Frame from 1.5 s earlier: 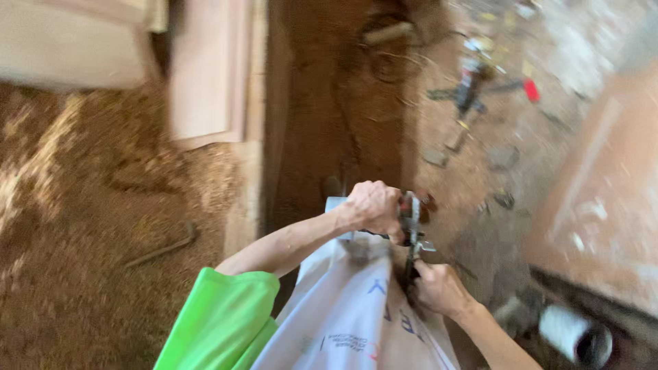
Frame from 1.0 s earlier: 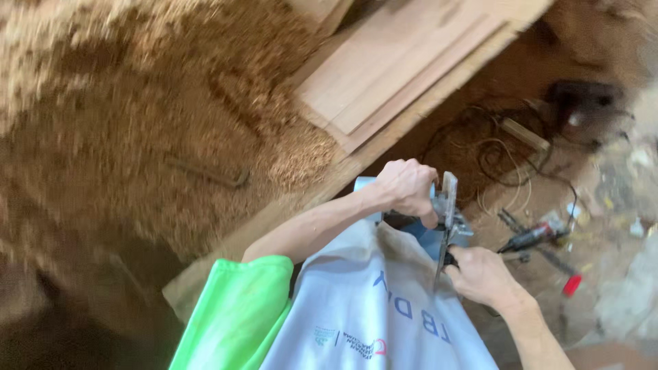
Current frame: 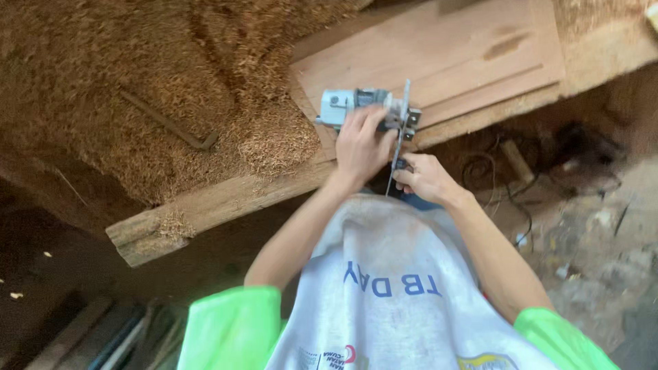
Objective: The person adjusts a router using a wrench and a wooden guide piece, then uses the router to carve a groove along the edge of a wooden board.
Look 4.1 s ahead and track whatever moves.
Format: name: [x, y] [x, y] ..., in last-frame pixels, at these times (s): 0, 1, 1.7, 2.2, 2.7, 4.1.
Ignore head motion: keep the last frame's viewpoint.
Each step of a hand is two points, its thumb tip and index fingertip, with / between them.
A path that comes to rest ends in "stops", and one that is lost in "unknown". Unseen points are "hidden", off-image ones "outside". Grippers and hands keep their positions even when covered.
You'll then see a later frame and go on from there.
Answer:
metal T-shaped edge guide: [411, 123] [411, 123] [414, 98] stops
small black locking knob: [402, 164] hidden [404, 148] [404, 153] stops
left hand: [394, 136]/[384, 112] [396, 151]/[392, 166] [394, 136]/[400, 157] stops
right hand: [394, 175]/[396, 176] [403, 167]/[410, 163] [422, 154]/[413, 133] [419, 173]/[413, 143] [411, 177]/[409, 147] [412, 161]/[411, 140]

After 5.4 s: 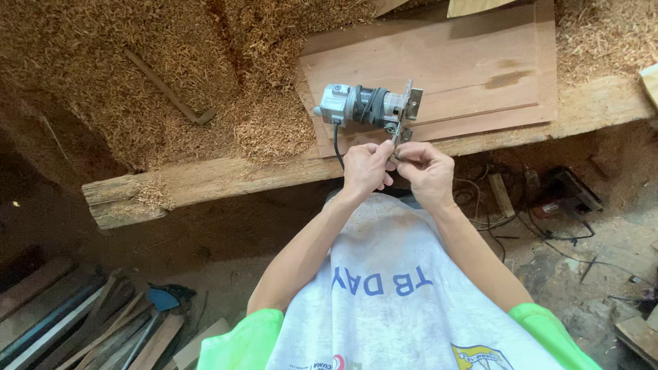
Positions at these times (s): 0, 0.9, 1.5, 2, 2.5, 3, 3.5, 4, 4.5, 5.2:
grey trim router: [364, 106] [380, 104] [393, 139] [398, 161] [376, 191] [373, 134] [381, 128] [396, 115] [401, 120] [393, 120]
metal T-shaped edge guide: [412, 109] [435, 127] [452, 240] [410, 341] hidden hidden hidden hidden hidden hidden
L-shaped wooden guide: [168, 91] hidden hidden hidden hidden [153, 100] [148, 67] [463, 189] [429, 180] [423, 182]
left hand: [390, 141]/[391, 159] [396, 161]/[395, 159] [393, 183]/[392, 178] [384, 198]/[387, 190] [369, 248]/[364, 247] [368, 209]/[367, 213] [367, 187]/[370, 192] [408, 167]/[413, 162] [410, 161]/[417, 164] [407, 176]/[413, 171]
right hand: [398, 160]/[400, 149] [411, 146]/[401, 162] [428, 227]/[426, 233] [405, 310]/[401, 307] [372, 259]/[366, 251] [199, 130]/[194, 124] [177, 63]/[168, 59] [488, 171]/[476, 167] [442, 160]/[427, 156] [436, 163]/[424, 156]

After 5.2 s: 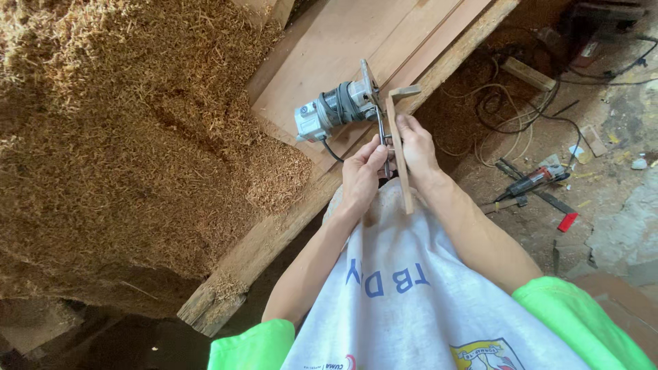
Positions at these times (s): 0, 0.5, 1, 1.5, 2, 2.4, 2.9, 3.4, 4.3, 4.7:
L-shaped wooden guide: [398, 144] [406, 154] [406, 160] [401, 158] [405, 162] [402, 163] [401, 162] [398, 155] [394, 151] [390, 149]
left hand: [383, 147]/[388, 137] [386, 148]/[395, 143] [387, 150]/[392, 143] [389, 156]/[393, 147] [391, 155]/[394, 146] [391, 155]/[390, 144] [387, 160]/[391, 144] [382, 153]/[387, 137] [377, 140]/[381, 128] [384, 138]/[383, 126]
right hand: [402, 115]/[389, 117] [406, 122]/[391, 129] [408, 128]/[392, 130] [406, 130]/[402, 121] [409, 134]/[394, 123] [399, 137]/[395, 124] [392, 138]/[395, 123] [392, 130]/[388, 117] [391, 124]/[390, 112] [388, 119]/[389, 105]

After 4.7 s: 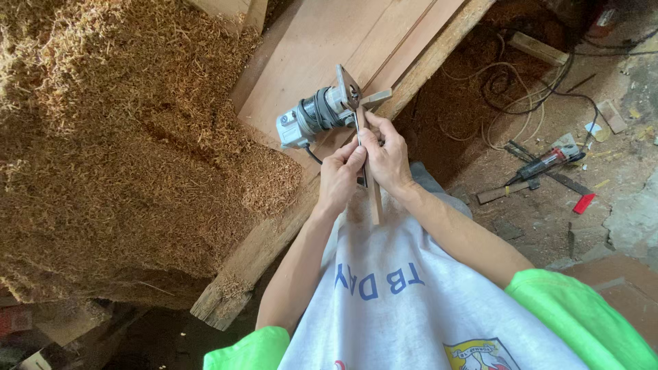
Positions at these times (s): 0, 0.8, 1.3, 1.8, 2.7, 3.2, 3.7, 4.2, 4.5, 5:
L-shaped wooden guide: [369, 159] [375, 153] [371, 152] [371, 150] [374, 154] [375, 155] [371, 163] [368, 156] [370, 161] [378, 149]
small black locking knob: hidden hidden [394, 128] [377, 133] [378, 138] [379, 138] [374, 139] [374, 139] [375, 135] [378, 128]
left hand: [363, 148]/[364, 134] [375, 151]/[368, 133] [372, 148]/[366, 130] [373, 149]/[365, 130] [375, 149]/[372, 134] [376, 154]/[380, 143] [372, 160]/[375, 144] [372, 153]/[375, 140] [365, 155]/[368, 140] [340, 135]/[343, 96]
right hand: [365, 130]/[366, 113] [373, 130]/[371, 114] [387, 131]/[394, 119] [381, 124]/[378, 118] [376, 134]/[372, 132] [376, 120]/[380, 124] [372, 140]/[373, 130] [369, 121]/[374, 136] [368, 128]/[366, 144] [368, 144]/[372, 124]

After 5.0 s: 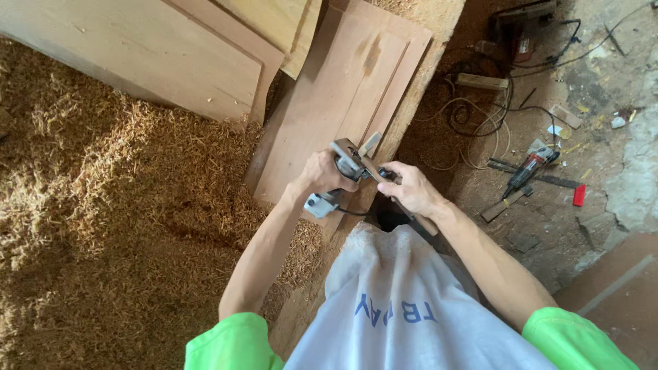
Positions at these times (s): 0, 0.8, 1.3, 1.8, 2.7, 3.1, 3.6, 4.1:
grey trim router: [334, 182] [484, 235] [513, 254] [503, 215] [491, 204] [483, 204] [481, 204] [468, 199]
L-shaped wooden guide: [391, 190] [558, 213] [566, 258] [547, 222] [529, 229] [525, 231] [532, 231] [521, 224]
small black locking knob: [386, 173] [537, 203] [608, 274] [567, 224] [545, 238] [543, 242] [543, 238] [543, 235]
left hand: [354, 186]/[347, 155] [517, 242]/[499, 210] [526, 272]/[514, 234] [514, 236]/[512, 201] [500, 224]/[503, 201] [494, 227]/[493, 201] [489, 224]/[490, 198] [482, 222]/[478, 191]
right hand: [382, 187]/[379, 171] [535, 217]/[519, 213] [585, 268]/[603, 267] [572, 231]/[565, 219] [543, 247]/[542, 234] [539, 250]/[541, 239] [547, 239]/[549, 232] [541, 242]/[540, 226]

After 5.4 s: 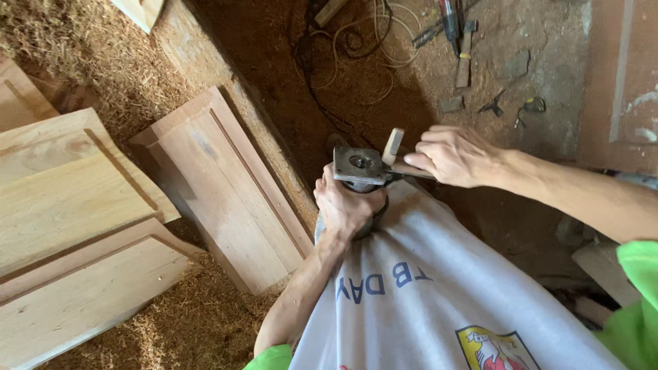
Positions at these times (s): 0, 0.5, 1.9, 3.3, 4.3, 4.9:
grey trim router: [361, 183] [360, 184] [379, 160] [391, 108] [465, 97] [353, 73]
L-shaped wooden guide: [406, 169] [407, 168] [462, 165] [410, 166] [465, 158] hidden
reddish wooden panel board: [228, 193] [228, 193] [228, 193] [238, 192] [264, 159] [255, 155]
left hand: [378, 188]/[341, 162] [376, 188]/[353, 169] [388, 175]/[384, 135] [312, 233]/[308, 198] [247, 88]/[223, 104] [256, 86]/[242, 85]
right hand: [416, 160]/[432, 163] [418, 161]/[433, 167] [410, 105]/[407, 142] [403, 101]/[383, 108] [480, 87]/[456, 92] [355, 107]/[342, 78]

